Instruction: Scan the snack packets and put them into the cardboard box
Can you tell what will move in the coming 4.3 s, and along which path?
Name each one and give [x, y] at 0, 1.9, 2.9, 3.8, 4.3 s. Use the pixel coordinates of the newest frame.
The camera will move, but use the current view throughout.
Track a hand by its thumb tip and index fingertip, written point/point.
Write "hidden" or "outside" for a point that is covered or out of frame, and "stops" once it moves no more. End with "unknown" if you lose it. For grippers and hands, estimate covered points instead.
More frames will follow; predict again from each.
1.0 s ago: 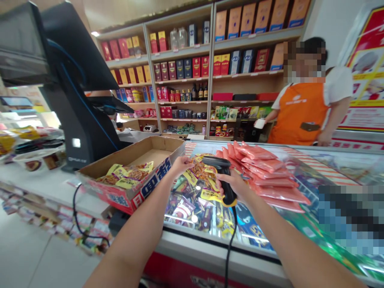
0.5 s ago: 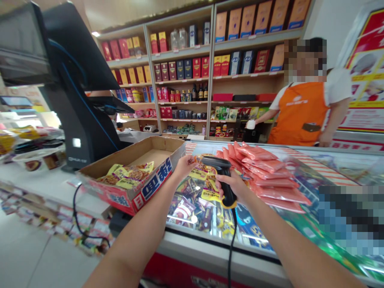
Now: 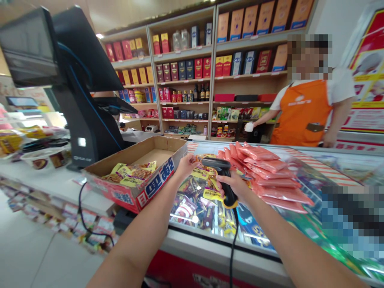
black handheld barcode scanner: [223, 175] [242, 167] [236, 171] [232, 173] [192, 161]
yellow-topped snack packet: hidden [202, 173] [202, 159] [203, 159] [135, 172]
left hand: [198, 164]/[196, 163] [202, 185]/[204, 177] [200, 162]/[198, 159] [201, 161]/[199, 158] [135, 156]/[125, 147]
right hand: [214, 178]/[219, 180] [231, 170]/[237, 174] [227, 172]/[230, 177] [223, 174]/[227, 177] [181, 166]/[185, 164]

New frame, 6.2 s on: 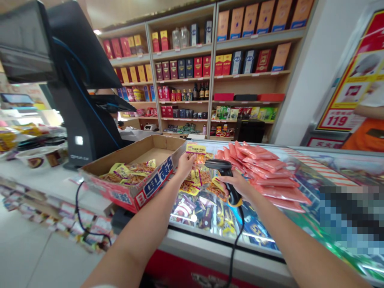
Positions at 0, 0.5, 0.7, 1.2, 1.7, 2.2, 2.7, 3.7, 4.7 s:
black handheld barcode scanner: [226, 174] [221, 170] [207, 162] [200, 160] [236, 163] [233, 164] [234, 163] [225, 171] [201, 159]
yellow-topped snack packet: [196, 154] [193, 149] [176, 140] hidden hidden hidden hidden hidden hidden
yellow-topped snack packet: hidden hidden hidden hidden hidden [205, 163] [204, 163] [200, 162] [163, 142]
left hand: [195, 155]/[195, 156] [190, 150]/[190, 150] [171, 142]/[170, 142] [160, 145]/[156, 141] [210, 154]/[203, 148] [205, 168]/[200, 166] unknown
right hand: [217, 178]/[223, 184] [213, 173]/[216, 174] [198, 168]/[202, 168] [191, 166]/[196, 166] [225, 164]/[229, 170] [224, 166]/[228, 173] [223, 166]/[228, 172] [216, 175]/[219, 175] [191, 166]/[195, 164]

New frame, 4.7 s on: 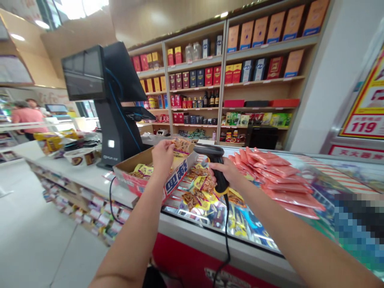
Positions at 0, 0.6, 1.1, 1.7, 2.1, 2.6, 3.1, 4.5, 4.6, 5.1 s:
black handheld barcode scanner: [216, 162] [226, 164] [239, 172] [238, 173] [237, 174] [236, 176] [208, 162] [237, 173] [237, 173] [235, 176]
yellow-topped snack packet: [181, 146] [159, 172] hidden hidden hidden hidden hidden hidden hidden hidden
yellow-topped snack packet: hidden hidden [208, 172] [211, 167] [215, 161] [214, 161] [177, 152] hidden hidden hidden
yellow-topped snack packet: hidden hidden hidden hidden hidden hidden hidden [206, 167] [205, 164] [205, 159]
left hand: [173, 145]/[174, 144] [199, 158]/[201, 160] [209, 176]/[204, 168] [208, 162]/[206, 165] [209, 160]/[210, 162] [209, 159]/[209, 162] [169, 147]/[171, 151] [206, 170]/[203, 165] [208, 166]/[203, 163] [207, 160]/[203, 158]
right hand: [207, 167]/[210, 166] [217, 168]/[220, 168] [230, 175]/[234, 176] [229, 176]/[233, 179] [229, 179]/[234, 182] [228, 180]/[231, 181] [200, 168]/[201, 167] [228, 175]/[232, 178] [227, 175]/[231, 178] [227, 180]/[231, 181]

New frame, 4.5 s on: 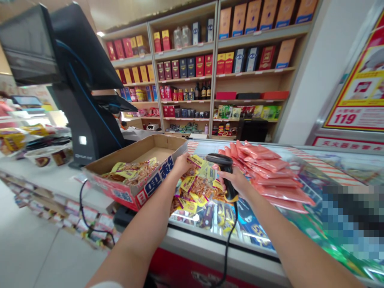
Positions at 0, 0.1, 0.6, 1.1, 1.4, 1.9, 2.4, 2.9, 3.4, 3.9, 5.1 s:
black handheld barcode scanner: [226, 170] [225, 170] [223, 173] [224, 173] [224, 172] [183, 160] [217, 163] [224, 170] [225, 172] [223, 175] [216, 167]
yellow-topped snack packet: [194, 163] [194, 160] [193, 155] [193, 155] [194, 154] [139, 151] hidden hidden hidden hidden hidden
yellow-topped snack packet: hidden hidden hidden hidden hidden hidden hidden [194, 172] [195, 164] [192, 157] [186, 147]
left hand: [194, 167]/[191, 161] [196, 162]/[191, 159] [195, 155]/[191, 153] [195, 155]/[192, 154] [195, 154]/[192, 152] [138, 149]/[133, 144] [186, 161]/[188, 161] [193, 174]/[190, 163] [193, 163]/[192, 161] [196, 160]/[187, 155] [185, 152]/[178, 145]
right hand: [215, 172]/[220, 175] [215, 173]/[219, 175] [214, 177]/[219, 178] [214, 176]/[220, 180] [215, 175]/[218, 176] [173, 169]/[177, 166] [206, 167]/[212, 170] [214, 173]/[220, 180] [215, 174]/[220, 179] [213, 179]/[218, 179] [207, 172]/[211, 172]

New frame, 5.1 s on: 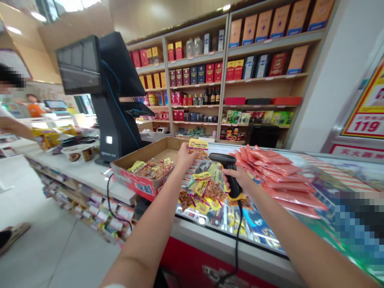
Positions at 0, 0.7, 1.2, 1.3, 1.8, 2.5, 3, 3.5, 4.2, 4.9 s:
black handheld barcode scanner: [229, 168] [213, 166] [237, 171] [236, 173] [234, 175] [234, 176] [233, 176] [205, 160] [236, 169] [239, 174]
yellow-topped snack packet: [199, 149] [138, 166] [138, 166] [138, 166] [138, 166] [138, 166] [138, 166] [138, 166] hidden hidden
yellow-topped snack packet: hidden hidden [202, 176] [203, 173] [206, 167] [205, 158] [205, 158] [167, 143] [149, 167] [149, 167]
yellow-topped snack packet: hidden hidden hidden hidden hidden hidden hidden hidden [214, 188] [209, 162]
left hand: [198, 153]/[192, 147] [180, 153]/[182, 148] [203, 180]/[200, 173] [205, 175]/[202, 170] [210, 169]/[207, 166] [208, 162]/[203, 157] [208, 162]/[203, 157] [166, 148]/[162, 141] [210, 202]/[214, 182] [210, 163]/[206, 160]
right hand: [220, 172]/[223, 172] [204, 170]/[209, 172] [229, 172]/[233, 176] [227, 174]/[231, 177] [225, 178]/[230, 179] [224, 180]/[229, 179] [224, 178]/[227, 178] [196, 165]/[200, 166] [226, 171]/[229, 172] [230, 174]/[235, 181]

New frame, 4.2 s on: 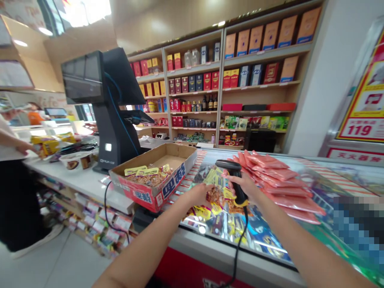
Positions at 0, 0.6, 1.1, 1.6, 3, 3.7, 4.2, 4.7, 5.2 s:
black handheld barcode scanner: [234, 174] [237, 179] [235, 179] [236, 180] [223, 173] [243, 180] [240, 180] [244, 178] [239, 183]
yellow-topped snack packet: [213, 194] [207, 167] [210, 169] [211, 170] hidden hidden hidden hidden hidden
yellow-topped snack packet: hidden hidden hidden hidden [184, 214] [200, 192] [220, 174] [222, 174] [204, 165]
left hand: [210, 208]/[213, 188] [209, 169]/[205, 166] [214, 172]/[210, 170] [213, 172]/[209, 171] [176, 210]/[183, 201] [194, 202]/[192, 199] [215, 161]/[216, 166] [232, 179]/[227, 176] [202, 162]/[202, 168]
right hand: [225, 176]/[228, 178] [229, 180]/[234, 186] [228, 181]/[231, 185] [227, 181]/[231, 186] [214, 176]/[218, 177] [234, 182]/[238, 185] [229, 181]/[233, 182] [232, 177]/[239, 179] [231, 187]/[234, 187]

